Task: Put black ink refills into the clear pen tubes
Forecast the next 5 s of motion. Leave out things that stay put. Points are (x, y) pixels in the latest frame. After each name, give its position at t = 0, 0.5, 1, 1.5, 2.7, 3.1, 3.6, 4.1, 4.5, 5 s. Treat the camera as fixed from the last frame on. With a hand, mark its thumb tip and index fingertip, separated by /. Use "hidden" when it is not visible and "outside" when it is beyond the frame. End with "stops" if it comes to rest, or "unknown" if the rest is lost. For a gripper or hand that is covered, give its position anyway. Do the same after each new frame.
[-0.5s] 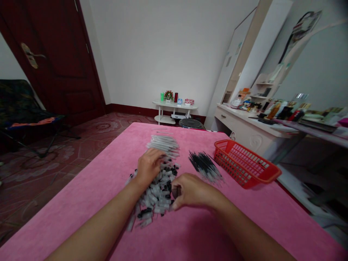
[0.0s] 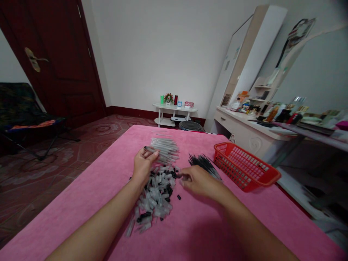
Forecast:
clear pen tube: (152, 151) (155, 155) (156, 155) (156, 155) (160, 159) (164, 162) (173, 166) (232, 148) hidden hidden
clear pen cap with black end: (180, 178) (186, 163) (186, 165) (185, 166) (183, 165) (184, 167) (182, 172) (238, 149) hidden hidden
pile of pen caps and tips: (155, 196) (155, 196) (155, 196) (155, 196) (155, 196) (155, 196) (155, 196) (155, 196) (155, 196) (157, 189)
left hand: (159, 153)/(155, 150) (162, 154)/(158, 153) (162, 154)/(158, 154) (163, 155)/(158, 154) (167, 156)/(163, 156) (169, 160)/(163, 161) (179, 168)/(174, 165) (155, 159)/(158, 158) (145, 153)/(143, 155) (135, 150)/(139, 154)
right hand: (182, 182)/(179, 180) (187, 161)/(189, 161) (185, 161)/(184, 160) (183, 168)/(183, 165) (185, 167)/(181, 166) (186, 168)/(184, 168) (180, 174)/(181, 177) (233, 150)/(232, 150) (180, 175)/(180, 167) (132, 235)/(124, 224)

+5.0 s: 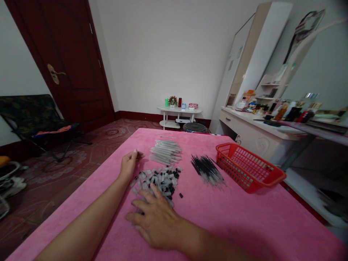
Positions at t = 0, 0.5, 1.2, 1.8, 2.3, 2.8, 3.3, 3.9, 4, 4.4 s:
pile of pen caps and tips: (157, 186) (167, 186) (165, 182) (166, 189) stops
clear pen tube: hidden hidden hidden hidden (156, 161) (158, 162) (160, 162) (157, 155) (149, 151) (151, 152)
black ink refill: hidden hidden hidden hidden hidden (190, 164) (183, 168) (159, 153) hidden hidden
left hand: (139, 151)/(143, 155) (156, 170)/(162, 169) (152, 161)/(157, 158) (152, 165)/(156, 164) (153, 165)/(161, 162) (153, 165)/(160, 162) (154, 165)/(161, 162) (154, 161)/(156, 157) (150, 158)/(151, 154) (151, 158)/(152, 155)
right hand: (136, 227)/(128, 217) (150, 208)/(150, 202) (157, 204)/(157, 195) (186, 169)/(185, 169) (197, 172)/(201, 171) (197, 167)/(196, 167) (190, 170)/(188, 169) (189, 159)/(187, 158) (187, 167)/(185, 168) (184, 193)/(187, 190)

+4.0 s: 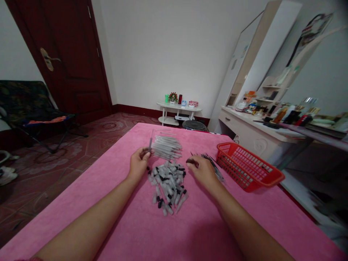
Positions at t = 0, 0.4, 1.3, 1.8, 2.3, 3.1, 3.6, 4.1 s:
clear pen tube: (150, 146) (152, 148) (164, 162) (165, 163) (166, 163) (169, 163) stops
clear pen tip: hidden (184, 190) (182, 166) stops
left hand: (151, 153)/(152, 150) (152, 154)/(153, 151) (160, 165)/(167, 162) (161, 166)/(169, 163) (162, 166)/(169, 163) stops
right hand: (189, 164)/(187, 165) (185, 190)/(188, 187) (184, 166)/(182, 166) (184, 166)/(182, 165) (184, 166)/(182, 167) (182, 165)/(183, 170) (182, 165)/(184, 173) (181, 166)/(184, 174)

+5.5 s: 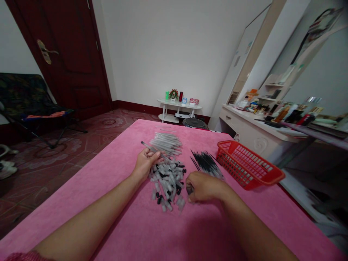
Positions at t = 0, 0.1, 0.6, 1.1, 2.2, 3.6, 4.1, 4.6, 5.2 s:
clear pen tube: (153, 149) (153, 149) (157, 152) (161, 155) (171, 160) hidden hidden hidden hidden
clear pen cap with black end: (189, 191) (187, 183) (181, 165) (179, 164) (183, 163) hidden hidden hidden hidden
black ink refill: hidden hidden hidden hidden hidden (193, 165) (185, 161) stops
left hand: (161, 153)/(158, 151) (162, 153)/(159, 151) (166, 154)/(163, 152) (170, 157)/(167, 156) (173, 160)/(172, 156) (154, 159)/(158, 158) (153, 157)/(159, 155) (153, 157)/(159, 154) (158, 158)/(163, 158)
right hand: (192, 199)/(192, 195) (189, 188)/(189, 186) (180, 169)/(179, 166) (180, 166)/(180, 163) (184, 162)/(182, 164) (200, 171)/(202, 170) (195, 166)/(192, 166) (196, 166)/(193, 166) (196, 163)/(192, 163)

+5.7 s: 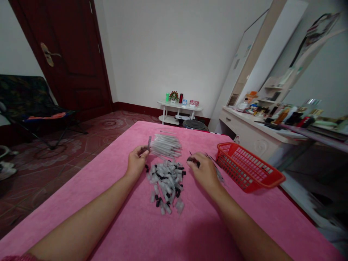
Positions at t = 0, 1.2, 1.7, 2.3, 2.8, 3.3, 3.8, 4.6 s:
clear pen tube: (149, 145) (161, 160) (164, 161) (166, 161) (170, 162) stops
left hand: (149, 151)/(151, 148) (158, 161)/(165, 158) (161, 163)/(166, 162) (163, 164)/(167, 164) stops
right hand: (190, 162)/(188, 161) (188, 171)/(185, 170) (183, 165)/(183, 163) (182, 167)/(181, 165) (182, 164)/(182, 168) (182, 166)/(184, 173) (182, 165)/(184, 173) (183, 163)/(183, 175)

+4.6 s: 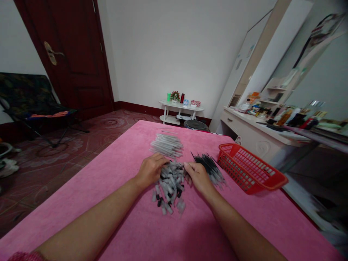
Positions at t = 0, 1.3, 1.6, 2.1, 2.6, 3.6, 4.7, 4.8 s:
clear pen tube: (173, 163) (157, 154) (158, 154) (162, 159) (165, 160) hidden hidden hidden
left hand: (165, 165)/(170, 164) (167, 156)/(162, 155) (167, 156)/(162, 155) (173, 161)/(164, 160) (176, 165)/(168, 162) (156, 160)/(161, 159) (158, 159)/(164, 158) (157, 159)/(164, 157)
right hand: (185, 163)/(185, 175) (182, 168)/(181, 166) (183, 167)/(181, 166) (183, 168)/(182, 172) (181, 171)/(184, 176) (211, 162)/(212, 163) (195, 168)/(191, 169) (195, 168)/(191, 168)

